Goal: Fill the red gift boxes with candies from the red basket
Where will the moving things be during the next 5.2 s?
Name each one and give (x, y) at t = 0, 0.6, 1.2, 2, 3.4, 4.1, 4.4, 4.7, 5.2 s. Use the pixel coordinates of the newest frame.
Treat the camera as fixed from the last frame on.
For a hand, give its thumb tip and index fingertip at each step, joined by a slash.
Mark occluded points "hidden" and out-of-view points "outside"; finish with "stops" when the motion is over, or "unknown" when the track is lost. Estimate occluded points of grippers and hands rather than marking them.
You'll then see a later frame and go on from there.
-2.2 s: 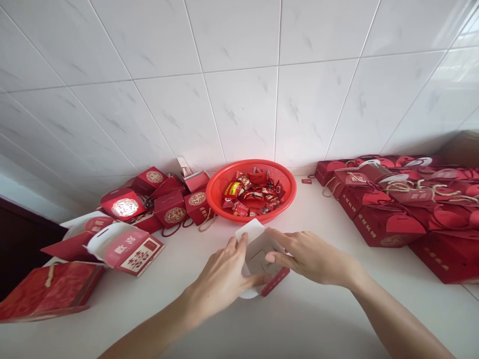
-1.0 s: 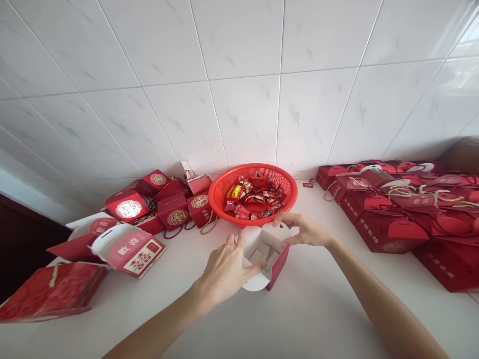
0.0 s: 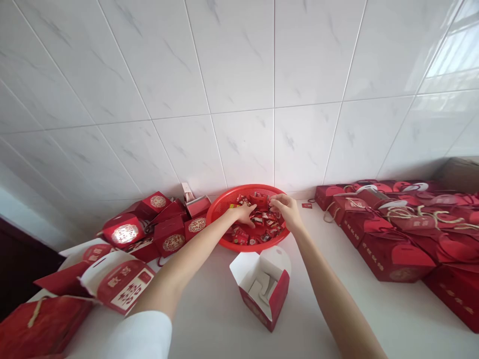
right hand: (270, 199)/(271, 201) (270, 201)/(271, 203) (267, 202)/(269, 205) (276, 195)/(278, 197) stops

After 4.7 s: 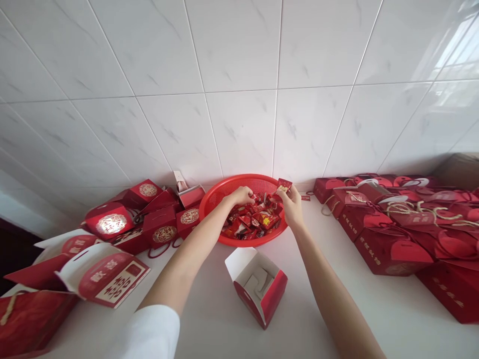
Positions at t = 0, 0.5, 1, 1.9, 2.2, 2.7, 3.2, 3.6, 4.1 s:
left hand: (254, 204)/(251, 203) (258, 219)/(260, 207) (259, 204)/(258, 197) (261, 214)/(268, 204) (272, 192)/(260, 197) (278, 184)/(272, 194) (250, 221)/(258, 214) (258, 203)/(250, 202) (265, 185)/(262, 188)

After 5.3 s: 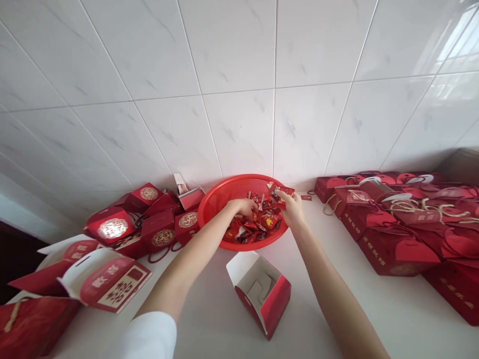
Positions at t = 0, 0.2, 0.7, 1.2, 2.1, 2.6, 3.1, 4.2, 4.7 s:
small red gift box with white interior: (262, 294) (262, 294) (262, 294) (262, 294) (265, 307) (267, 310) (265, 316) (284, 311) (285, 308)
handful of red wrapped candies: (281, 192) (281, 193) (280, 193) (286, 192) (261, 261) (244, 263) (257, 316) hidden hidden
left hand: (250, 224)/(257, 216) (254, 218)/(259, 216) (257, 221)/(261, 217) (262, 210)/(267, 194) (250, 281)/(236, 286) (241, 304)/(240, 293) unknown
right hand: (274, 190)/(278, 192) (275, 190)/(278, 191) (275, 190)/(277, 191) (280, 188)/(285, 188) (255, 267)/(256, 276) (236, 275)/(238, 281) (256, 280)/(253, 277) (300, 291)/(284, 280) (297, 300)/(289, 291)

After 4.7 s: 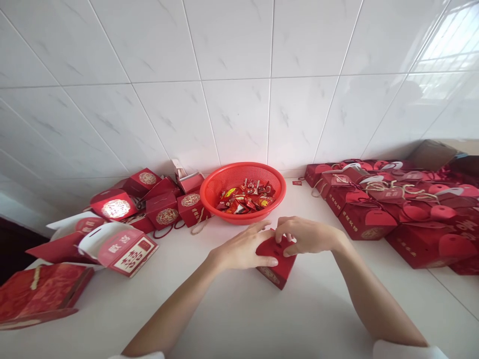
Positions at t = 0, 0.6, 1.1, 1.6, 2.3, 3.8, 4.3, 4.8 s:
small red gift box with white interior: (276, 260) (282, 254) (289, 247) (286, 242) (390, 251) (395, 250) stops
red gift box with red cord handle: (162, 210) (162, 210) (162, 210) (162, 210) (162, 210) hidden (237, 233) (261, 255)
left hand: (276, 265)/(281, 238) (285, 257)/(277, 242) (289, 261)/(285, 223) (293, 262)/(282, 216) (290, 274)/(292, 234) unknown
right hand: (286, 254)/(280, 249) (287, 241)/(289, 249) (291, 236)/(291, 240) (276, 244)/(284, 237) (386, 242)/(393, 244) (284, 249)/(285, 253) (273, 252)/(278, 206) (288, 241)/(287, 242)

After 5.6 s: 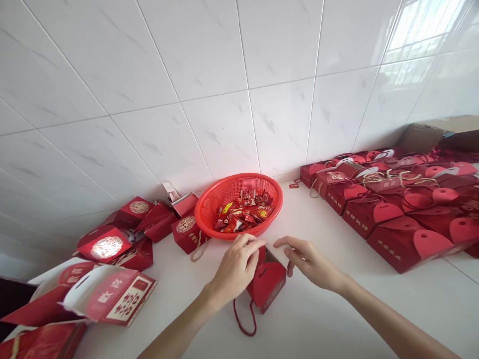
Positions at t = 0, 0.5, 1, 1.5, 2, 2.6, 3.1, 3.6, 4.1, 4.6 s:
red gift box with red cord handle: (266, 280) (263, 280) (265, 281) (267, 284) (265, 282) (259, 292) (258, 290) (258, 272) (257, 255) (257, 255)
left hand: (258, 249)/(270, 245) (258, 249)/(262, 251) (253, 248)/(252, 256) (257, 254)/(248, 258) (248, 278)/(253, 249) (241, 302)/(242, 251) (232, 314)/(239, 242) (240, 290)/(240, 247) (227, 229)/(231, 224) (237, 227)/(242, 209)
right hand: (283, 247)/(273, 248) (282, 245)/(270, 246) (282, 245)/(276, 246) (269, 250)/(279, 249) (282, 264)/(275, 243) (287, 294)/(271, 252) (288, 286)/(273, 246) (284, 258)/(272, 229) (272, 205)/(282, 215) (249, 210)/(251, 212)

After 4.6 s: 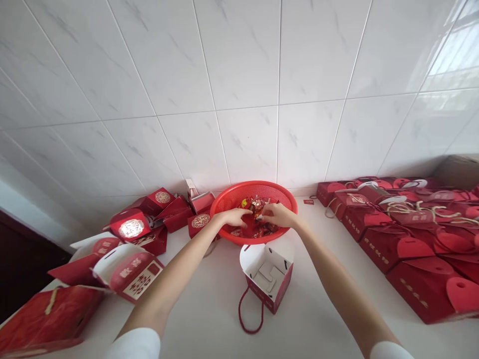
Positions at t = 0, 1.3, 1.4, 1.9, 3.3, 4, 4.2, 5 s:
left hand: (248, 232)/(254, 216) (264, 237)/(262, 232) (264, 242)/(263, 233) (262, 228)/(263, 224) (266, 231)/(266, 232) (273, 238)/(273, 232) (267, 231)/(268, 229) (268, 232)/(270, 227)
right hand: (262, 218)/(264, 220) (268, 203)/(268, 209) (268, 203)/(268, 209) (271, 200)/(270, 203) (273, 199)/(272, 198) stops

